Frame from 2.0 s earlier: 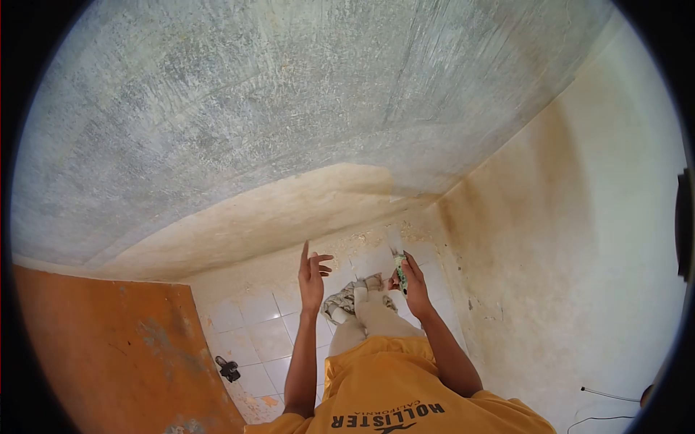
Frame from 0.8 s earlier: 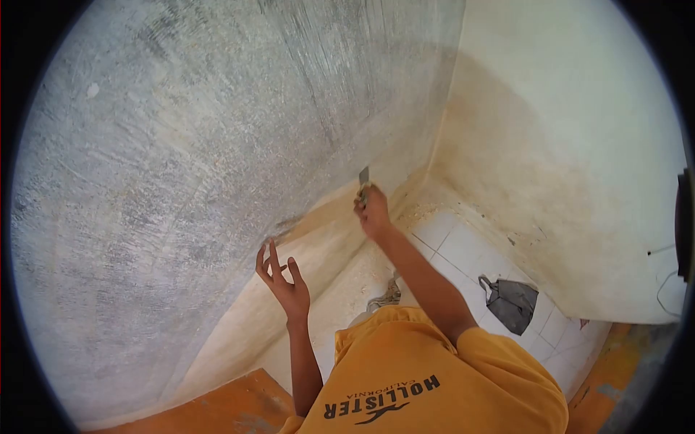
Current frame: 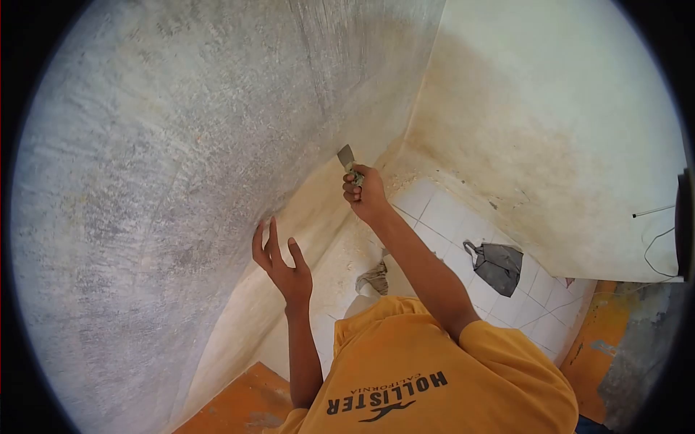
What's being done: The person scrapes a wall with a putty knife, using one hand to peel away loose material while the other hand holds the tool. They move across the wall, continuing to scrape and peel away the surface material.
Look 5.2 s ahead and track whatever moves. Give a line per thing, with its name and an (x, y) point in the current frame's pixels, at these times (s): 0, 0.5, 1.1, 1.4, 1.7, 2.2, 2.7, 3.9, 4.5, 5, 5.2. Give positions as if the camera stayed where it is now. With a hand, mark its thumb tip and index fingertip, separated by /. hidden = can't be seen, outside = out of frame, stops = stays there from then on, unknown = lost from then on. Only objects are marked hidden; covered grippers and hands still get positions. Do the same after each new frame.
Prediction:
green-handled putty knife: (352, 167) (361, 161) (361, 157) (366, 155) (363, 157) (361, 159) (364, 158) (368, 156) stops
left hand: (292, 240)/(274, 220) (312, 195)/(272, 187) (314, 180)/(283, 175) stops
right hand: (354, 164)/(354, 170) (363, 162)/(362, 165) (360, 161)/(359, 167) (365, 158)/(364, 159) (363, 159)/(360, 161) (363, 162)/(360, 164) (366, 159)/(366, 163) (367, 159)/(368, 163) stops

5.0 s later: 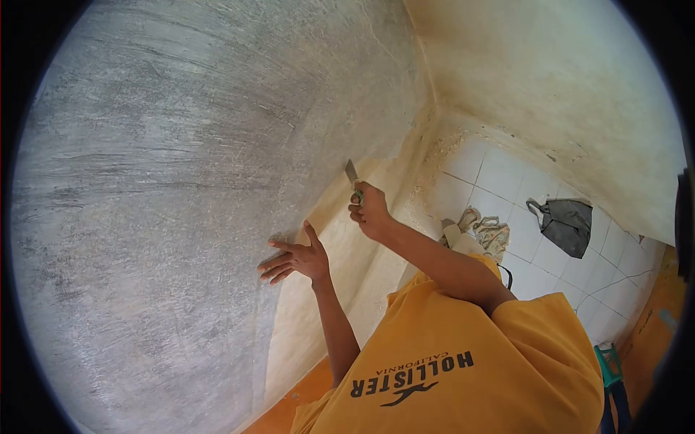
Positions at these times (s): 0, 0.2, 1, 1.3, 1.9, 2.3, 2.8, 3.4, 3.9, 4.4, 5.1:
green-handled putty knife: (355, 182) (357, 181) (349, 189) (349, 191) (347, 190) (359, 180) (353, 183) (354, 180) (362, 178) (368, 176) (367, 172)
right hand: (355, 185)/(355, 189) (359, 183)/(361, 189) (351, 190)/(352, 196) (349, 191)/(350, 195) (350, 189)/(350, 193) (356, 182)/(357, 187) (353, 182)/(355, 190) (354, 180)/(355, 187) (362, 176)/(363, 181) (368, 173)/(370, 178) (367, 171)/(368, 177)

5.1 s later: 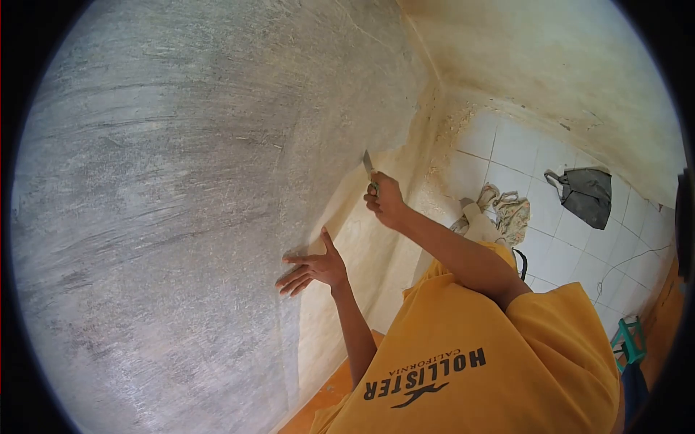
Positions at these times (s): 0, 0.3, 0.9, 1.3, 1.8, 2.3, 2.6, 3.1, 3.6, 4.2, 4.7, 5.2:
green-handled putty knife: (371, 174) (373, 172) (380, 168) (387, 162) (377, 173) (380, 171) (376, 173) (368, 178) (372, 177) (370, 181) (373, 180) (352, 198)
right hand: (371, 173)/(373, 180) (374, 171)/(376, 178) (379, 169)/(383, 173) (385, 159)/(387, 165) (377, 172)/(378, 177) (379, 169)/(380, 177) (376, 172)/(377, 178) (368, 177)/(370, 186) (372, 175)/(374, 183) (369, 182)/(370, 188) (370, 179)/(371, 186) (352, 200)/(355, 208)

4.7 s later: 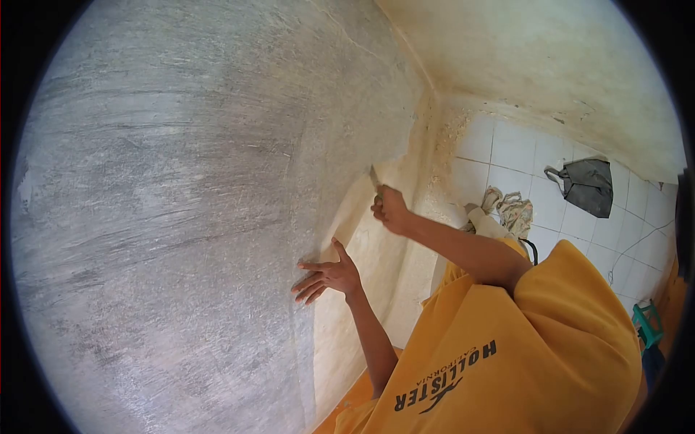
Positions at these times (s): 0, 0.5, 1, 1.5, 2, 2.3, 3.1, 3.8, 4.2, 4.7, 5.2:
green-handled putty knife: (378, 187) (360, 203) (350, 225) (353, 217) (362, 206) (357, 217) (366, 198) (357, 209) (361, 206) (389, 168) (339, 257)
left hand: (335, 237)/(296, 266) (336, 238)/(295, 266) (337, 238)/(297, 264) (337, 237)/(297, 263) (337, 237)/(297, 263) (337, 239)/(297, 265) (337, 242)/(298, 266) (337, 240)/(298, 265) (337, 241)/(298, 264) (336, 271)/(301, 281) unknown
right hand: (375, 187)/(377, 193) (359, 205)/(363, 212) (355, 223)/(353, 231) (355, 215)/(358, 224) (362, 207)/(363, 214) (359, 219)/(361, 227) (366, 200)/(368, 210) (361, 209)/(363, 218) (361, 208)/(362, 216) (389, 167)/(389, 174) (337, 263)/(340, 260)

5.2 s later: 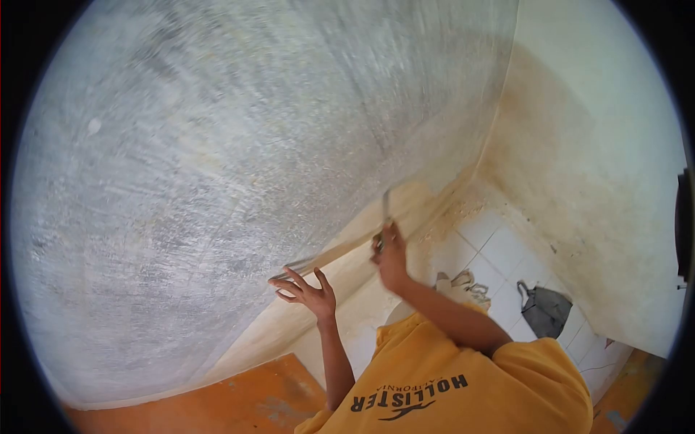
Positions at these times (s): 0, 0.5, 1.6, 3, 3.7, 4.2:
green-handled putty knife: (386, 220) (375, 222) (345, 251) (370, 226) (365, 230) (365, 230)
right hand: (384, 223)/(381, 224) (379, 220)/(374, 230) (351, 250)/(347, 260) (375, 228)/(370, 237) (372, 229)/(367, 239) (370, 232)/(367, 244)

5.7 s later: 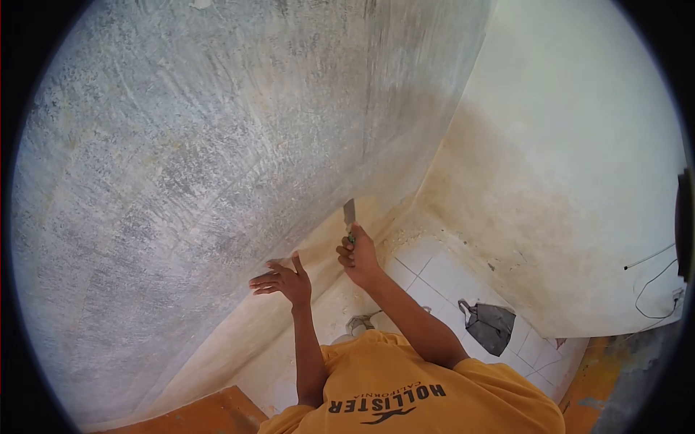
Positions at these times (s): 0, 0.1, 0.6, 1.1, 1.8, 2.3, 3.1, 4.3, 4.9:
green-handled putty knife: (351, 224) (347, 224) (343, 226) (351, 222) (338, 231) (350, 223) (350, 224) (355, 216) (396, 235)
right hand: (353, 224)/(350, 234) (352, 222)/(349, 232) (345, 227)/(340, 235) (351, 225)/(346, 234) (339, 232)/(334, 241) (350, 222)/(346, 230) (351, 226)/(350, 237) (360, 211)/(357, 218) (401, 234)/(401, 244)

